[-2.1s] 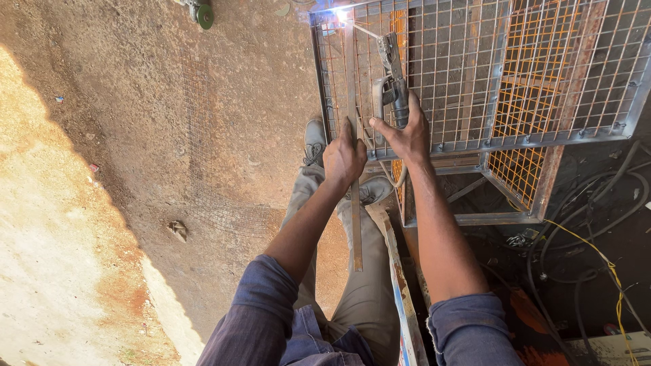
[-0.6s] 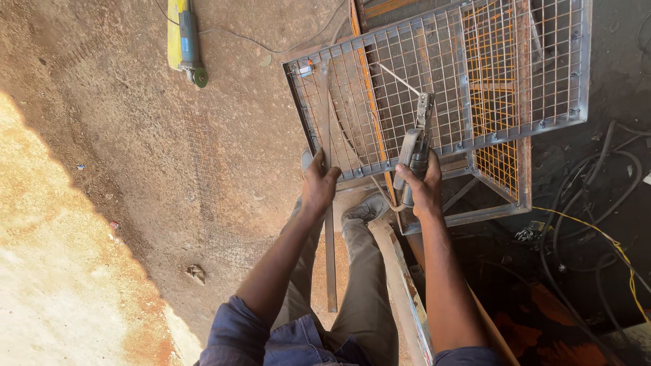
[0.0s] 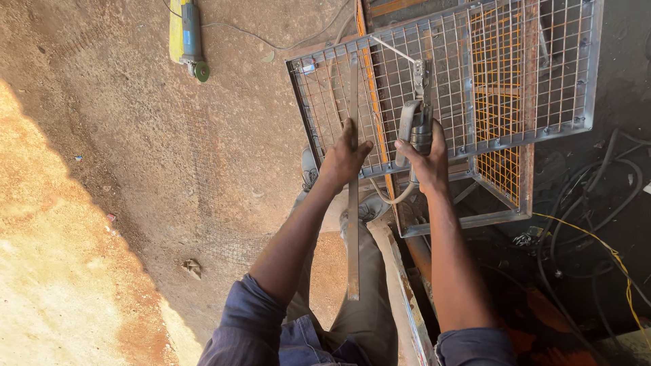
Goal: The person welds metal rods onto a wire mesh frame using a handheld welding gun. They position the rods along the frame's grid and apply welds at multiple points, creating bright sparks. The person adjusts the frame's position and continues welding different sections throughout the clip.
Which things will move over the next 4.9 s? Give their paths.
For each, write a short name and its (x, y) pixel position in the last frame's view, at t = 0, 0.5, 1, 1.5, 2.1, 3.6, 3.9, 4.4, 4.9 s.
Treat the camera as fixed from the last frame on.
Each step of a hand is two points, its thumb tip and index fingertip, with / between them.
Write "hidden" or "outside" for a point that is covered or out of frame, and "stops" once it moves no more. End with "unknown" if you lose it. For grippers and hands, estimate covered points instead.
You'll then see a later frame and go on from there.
long flat metal strip: (353, 175) (354, 166) (353, 163) (353, 163) (353, 163) (350, 163) (345, 162) (232, 209) (154, 250)
welding electrode holder: (418, 117) (401, 114) (395, 108) (394, 108) (394, 108) (422, 207) (431, 244) (398, 266) (371, 244)
left hand: (370, 142)/(345, 116) (360, 151)/(346, 123) (359, 152)/(345, 125) (359, 154)/(345, 125) (359, 153)/(346, 123) (363, 150)/(346, 124) (359, 152)/(339, 117) (240, 176)/(216, 150) (143, 227)/(118, 204)
right hand: (398, 144)/(415, 121) (383, 140)/(400, 119) (379, 136)/(394, 118) (380, 135)/(392, 118) (378, 136)/(393, 119) (409, 223)/(422, 209) (419, 247)/(426, 236) (416, 235)/(376, 241) (398, 228)/(358, 231)

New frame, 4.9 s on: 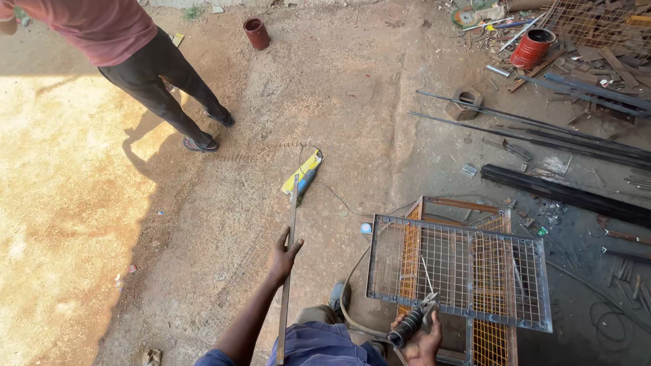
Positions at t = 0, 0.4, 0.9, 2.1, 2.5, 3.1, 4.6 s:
long flat metal strip: (289, 260) (296, 297) (272, 327) (272, 248) (291, 187) (408, 220) (434, 293)
welding electrode holder: (415, 319) (431, 342) (445, 352) outside outside outside (502, 287)
left hand: (303, 241)/(287, 228) (308, 273)/(291, 256) (281, 313)/(268, 299) (269, 252)/(268, 250) (295, 203)/(297, 204) (410, 211)/(410, 215) (439, 268)/(434, 270)
right hand: (437, 309)/(407, 309) (452, 331)/(425, 329) (469, 346)/(437, 342) (496, 358)/(476, 338) outside outside (488, 295)/(500, 286)

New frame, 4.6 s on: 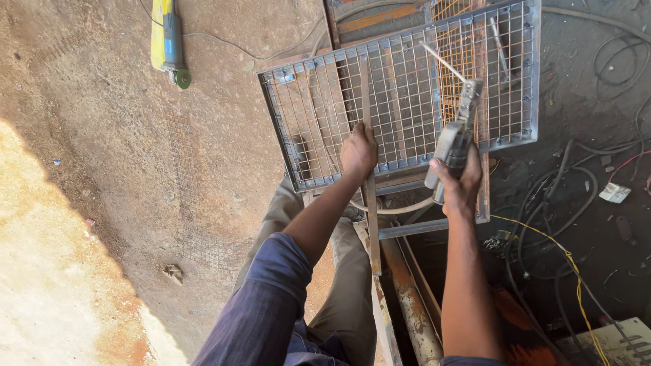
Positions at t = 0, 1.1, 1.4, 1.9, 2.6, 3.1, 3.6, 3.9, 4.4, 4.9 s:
welding electrode holder: (456, 140) (401, 107) (402, 107) (402, 107) (402, 109) (403, 107) (406, 109) (423, 121) (473, 148) (492, 117)
left hand: (369, 125)/(365, 126) (369, 135)/(362, 132) (369, 135)/(364, 135) (370, 135)/(365, 139) (369, 135)/(362, 132) (368, 135)/(361, 129) (368, 135)/(361, 130) (367, 134)/(364, 135) (365, 130)/(365, 134) (393, 124)/(388, 130)
right hand: (434, 162)/(454, 136) (383, 127)/(395, 114) (386, 127)/(395, 116) (387, 125)/(395, 115) (387, 126)/(395, 116) (386, 126)/(399, 110) (389, 127)/(402, 112) (408, 137)/(421, 122) (457, 164)/(467, 143) (467, 140)/(488, 113)

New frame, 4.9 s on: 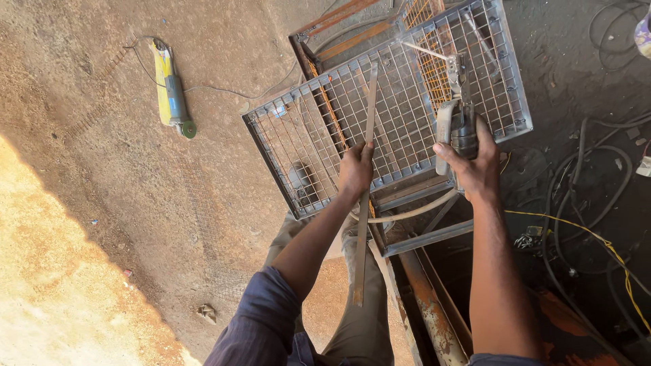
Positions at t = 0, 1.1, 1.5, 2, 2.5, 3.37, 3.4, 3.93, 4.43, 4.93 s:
long flat metal strip: (366, 177) (375, 168) stops
welding electrode holder: (458, 120) (424, 109) (418, 107) stops
right hand: (437, 147)/(455, 116) (408, 133)/(418, 116) (403, 129)/(413, 114) stops

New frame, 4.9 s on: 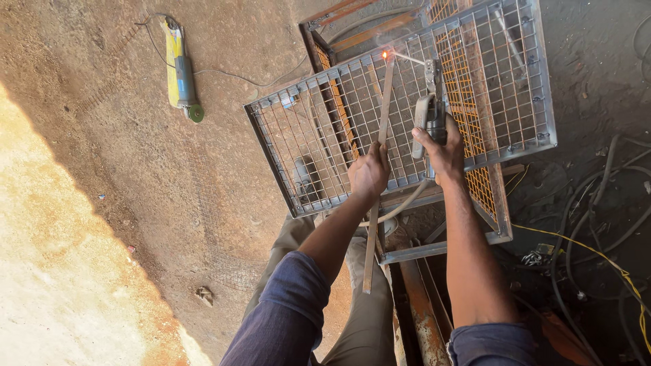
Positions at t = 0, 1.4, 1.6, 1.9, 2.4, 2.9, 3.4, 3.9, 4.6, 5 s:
long flat metal strip: (379, 170) (331, 186) (310, 185) (303, 179) (360, 195) (412, 162) (427, 159) stops
welding electrode holder: (432, 112) hidden hidden hidden outside (587, 132) (519, 93) (473, 92) stops
left hand: (383, 147)/(376, 143) (333, 181)/(336, 182) (313, 183)/(318, 184) (304, 190)/(307, 184) (355, 206)/(365, 184) (416, 149)/(419, 144) (434, 145)/(429, 136) (439, 160)/(426, 146) stops

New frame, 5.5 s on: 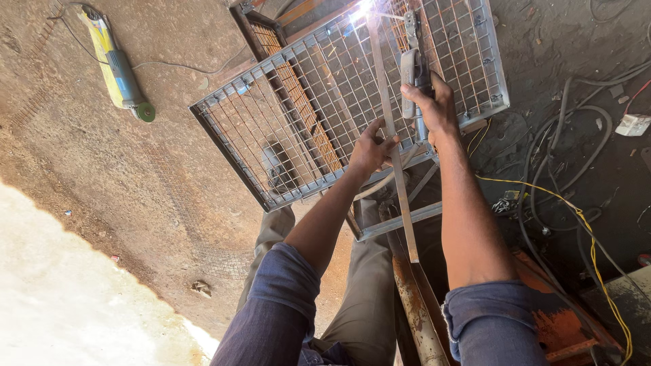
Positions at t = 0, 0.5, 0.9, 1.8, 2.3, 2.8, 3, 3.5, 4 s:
long flat metal strip: (392, 136) (391, 137) (392, 138) (395, 145) (108, 187) outside outside (98, 335) (121, 336)
welding electrode holder: (416, 69) (412, 71) (413, 73) (474, 264) (395, 276) (380, 312) (378, 304) (352, 363) outside
left hand: (398, 140)/(386, 123) (398, 139)/(388, 123) (398, 137)/(388, 126) (398, 123)/(401, 125) (72, 131)/(93, 128) unknown
right hand: (405, 89)/(408, 81) (401, 91)/(406, 81) (401, 88)/(408, 73) (473, 277)/(468, 256) (405, 284)/(369, 272) (391, 295)/(362, 293) (376, 281)/(351, 279) (347, 334)/(321, 336) (296, 359)/(274, 362)

